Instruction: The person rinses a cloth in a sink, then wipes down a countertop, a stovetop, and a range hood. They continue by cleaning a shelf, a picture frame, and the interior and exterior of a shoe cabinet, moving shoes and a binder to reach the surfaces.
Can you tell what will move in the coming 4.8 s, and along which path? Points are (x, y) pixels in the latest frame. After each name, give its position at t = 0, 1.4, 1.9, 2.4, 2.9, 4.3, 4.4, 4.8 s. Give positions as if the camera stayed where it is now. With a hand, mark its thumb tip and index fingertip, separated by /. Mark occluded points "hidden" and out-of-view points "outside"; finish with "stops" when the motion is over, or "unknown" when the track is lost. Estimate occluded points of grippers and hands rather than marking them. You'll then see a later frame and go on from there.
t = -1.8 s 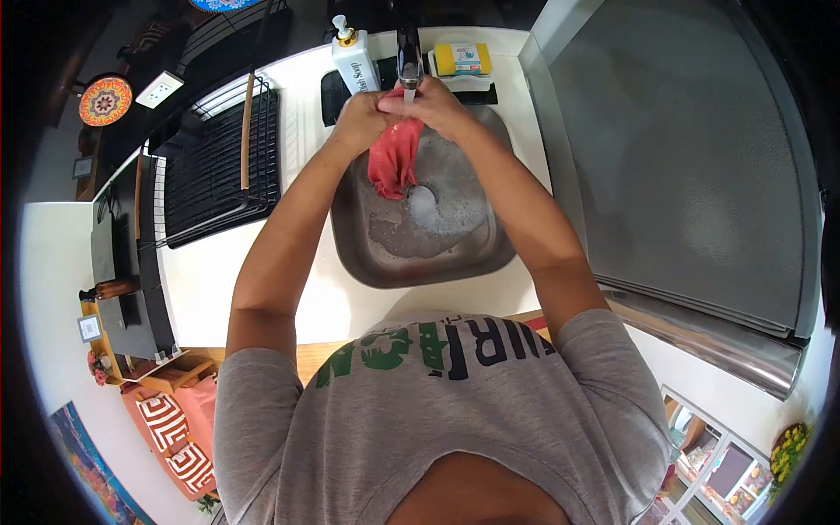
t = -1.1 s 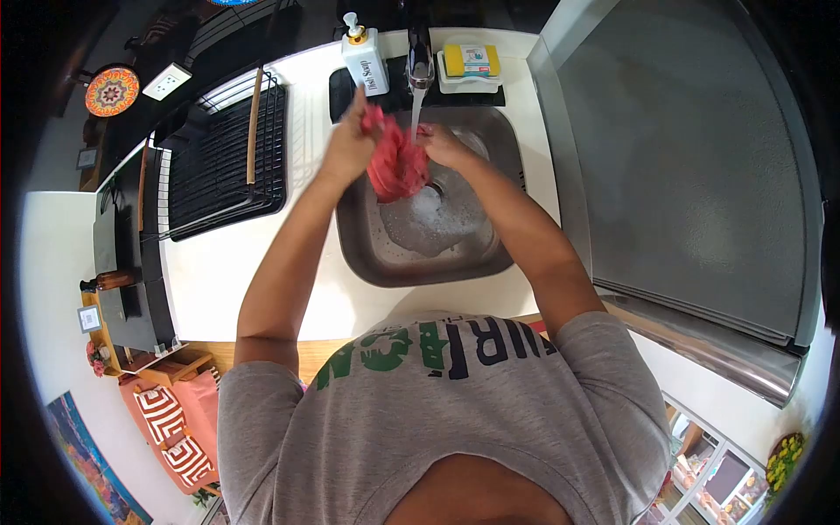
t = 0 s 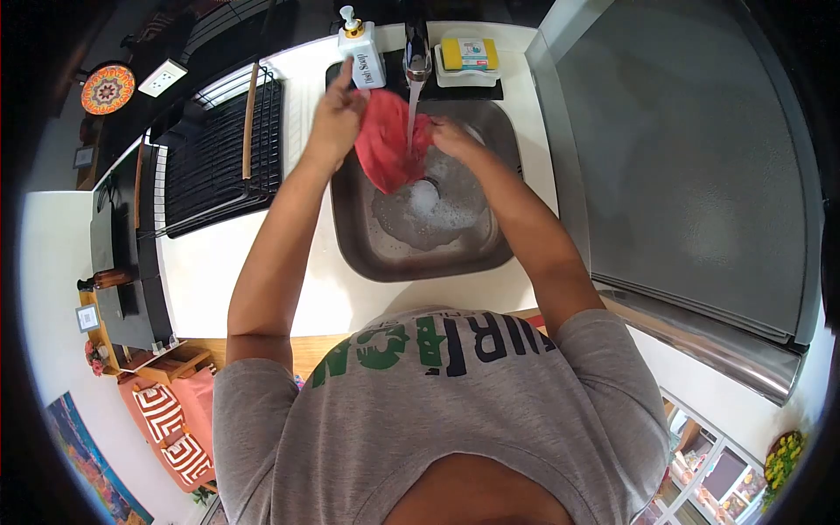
pink-red cleaning cloth: (390, 142) (405, 149) (396, 114) (386, 132) (401, 147) (412, 166) (396, 175) (425, 161)
left hand: (366, 96)/(351, 60) (396, 142)/(372, 99) (394, 60)/(384, 29) (371, 83)/(349, 44) (410, 131)/(397, 109) (404, 138)/(414, 141) (407, 142)/(415, 145) (410, 142)/(412, 143)
right hand: (422, 124)/(418, 125) (399, 110)/(401, 102) (401, 103)/(399, 99) (412, 133)/(410, 132) (397, 109)/(395, 103) (403, 135)/(410, 138) (388, 144)/(396, 146) (432, 131)/(432, 132)

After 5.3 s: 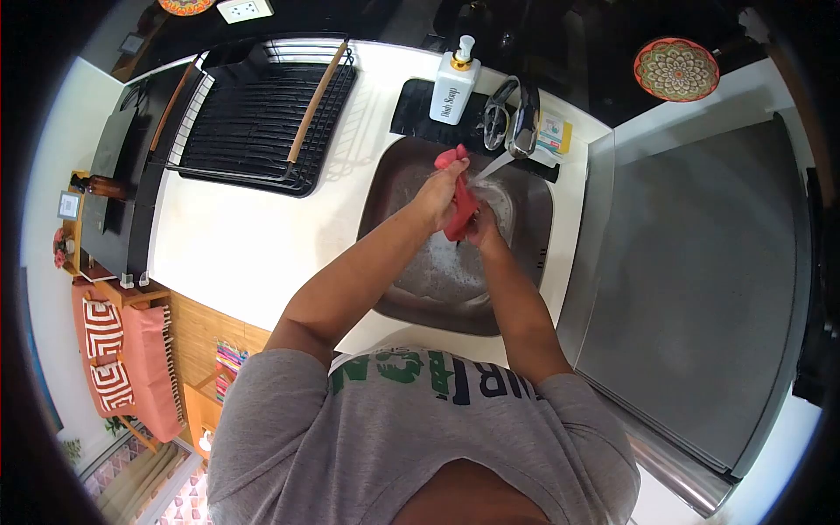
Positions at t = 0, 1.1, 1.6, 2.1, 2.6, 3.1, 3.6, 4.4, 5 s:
pink-red cleaning cloth: (461, 199) (448, 218) (453, 219) (446, 217) (442, 214) (462, 195) (479, 211) (455, 244) (439, 249)
left hand: (465, 159)/(468, 159) (447, 187)/(460, 190) (443, 180)/(462, 189) (458, 202)/(460, 201) (451, 196)/(452, 195) (468, 207)/(445, 157) (462, 209)/(452, 169) (461, 225)/(463, 209) (454, 223)/(469, 219)
right hand: (480, 190)/(466, 190) (451, 181)/(456, 184) (453, 181)/(458, 186) (450, 175)/(453, 181) (447, 175)/(455, 178) (475, 167)/(475, 167) (506, 209)/(502, 212) (463, 234)/(439, 238) (432, 234)/(437, 242)

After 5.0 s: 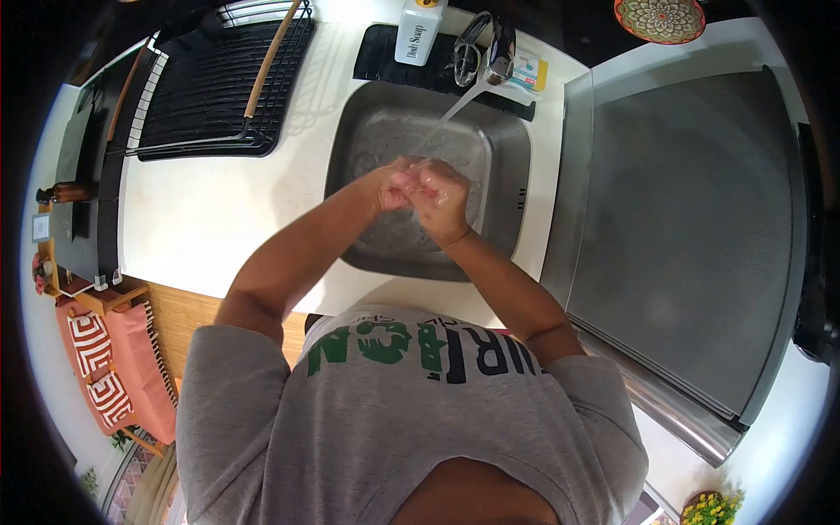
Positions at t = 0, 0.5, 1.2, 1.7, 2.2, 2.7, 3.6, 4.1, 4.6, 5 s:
pink-red cleaning cloth: (413, 192) (415, 208) (417, 225) (510, 121) (487, 114) (332, 253) (231, 235) (490, 306) (268, 254) (144, 304)
left hand: (427, 163)/(443, 159) (434, 212)/(455, 211) (421, 207)/(418, 207) (433, 166)/(436, 183) (414, 207)/(406, 196) (308, 268)/(327, 241) (208, 322)/(195, 298) (234, 282)/(227, 253) (210, 295)/(196, 270) (137, 343)/(136, 329)
right hand: (404, 174)/(410, 182) (377, 235)/(384, 232) (368, 245)/(363, 237) (506, 136)/(511, 114) (489, 117)/(488, 104) (327, 226)/(330, 200) (224, 238)/(223, 207) (484, 301)/(505, 283) (271, 265)/(265, 230) (144, 307)/(130, 299)

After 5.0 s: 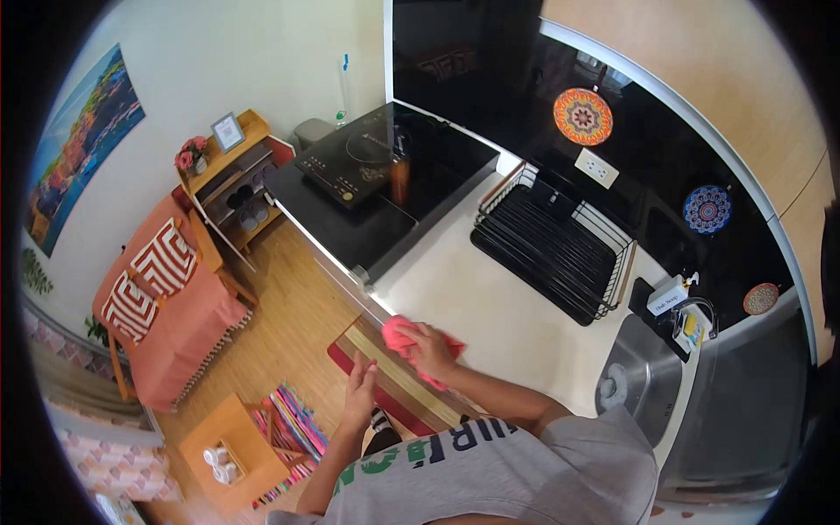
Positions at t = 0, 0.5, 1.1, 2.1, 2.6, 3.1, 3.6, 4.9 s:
pink-red cleaning cloth: (413, 345) (258, 255) (275, 139) (289, 93) (291, 73) outside outside (431, 41)
left hand: (372, 365)/(360, 351) (245, 238)/(268, 234) (262, 140)/(272, 129) (281, 93)/(300, 95) (296, 69)/(311, 69) (353, 21)/(360, 14) (389, 1)/outside (382, 1)/outside
right hand: (407, 347)/(398, 326) (255, 260)/(275, 218) (272, 139)/(292, 118) (286, 92)/(304, 82) (289, 74)/(295, 56) outside outside (425, 43)/(431, 31)

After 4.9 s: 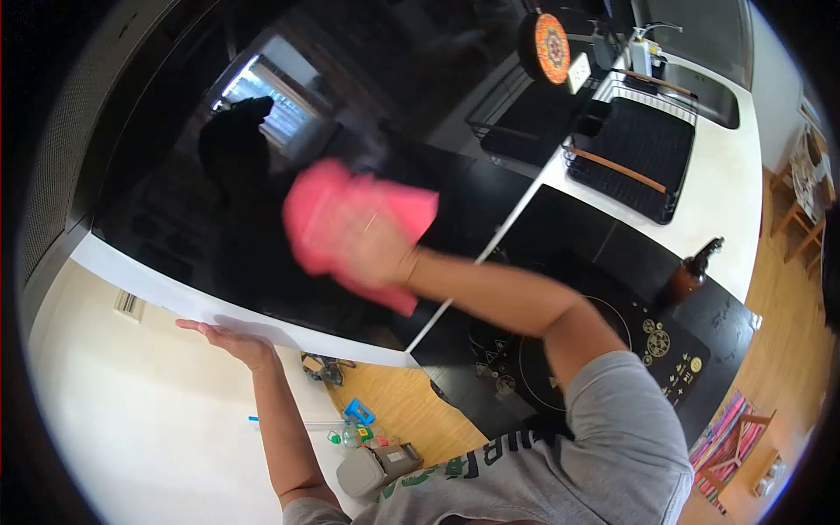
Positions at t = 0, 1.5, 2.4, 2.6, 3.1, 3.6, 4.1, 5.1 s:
pink-red cleaning cloth: (349, 230) (534, 147) (346, 452) (367, 507) outside outside outside outside
left hand: (198, 326)/(181, 316) (207, 320)/(183, 314) (315, 484)/(289, 469) (339, 509)/(348, 491) outside outside outside outside
right hand: (347, 248)/(324, 223) (533, 121)/(556, 131) (320, 438)/(325, 441) (356, 503)/(344, 489) outside outside outside outside

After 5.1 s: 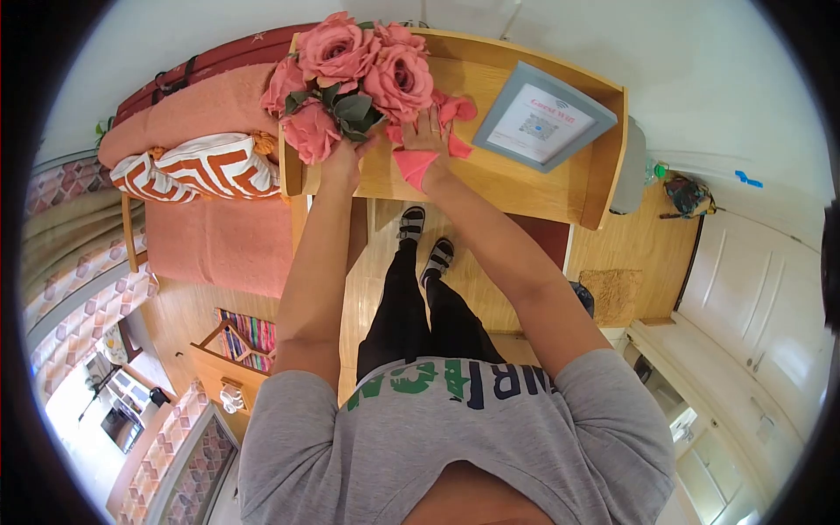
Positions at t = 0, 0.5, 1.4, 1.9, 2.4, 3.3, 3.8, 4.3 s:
pink-red cleaning cloth: (428, 138) (358, 176) (560, 192) (528, 269) (468, 221) (367, 131) (448, 210) (475, 222)
pot of pink roses: (346, 89) (330, 73) (363, 91) stops
pair of black slippers: hidden hidden hidden hidden (423, 166) (371, 214) (406, 162) (415, 168)
left hand: (349, 119)/(349, 109) (323, 103)/(325, 90) (353, 179)/(337, 157) (406, 202)/(405, 189) (435, 133)/(433, 120) (369, 204)/(366, 192) (404, 125)/(402, 116) (406, 132)/(400, 118)
right hand: (398, 143)/(407, 105) (341, 184)/(329, 164) (545, 158)/(546, 147) (522, 245)/(519, 238) (468, 204)/(472, 194) (368, 140)/(363, 127) (450, 200)/(449, 190) (483, 214)/(484, 204)

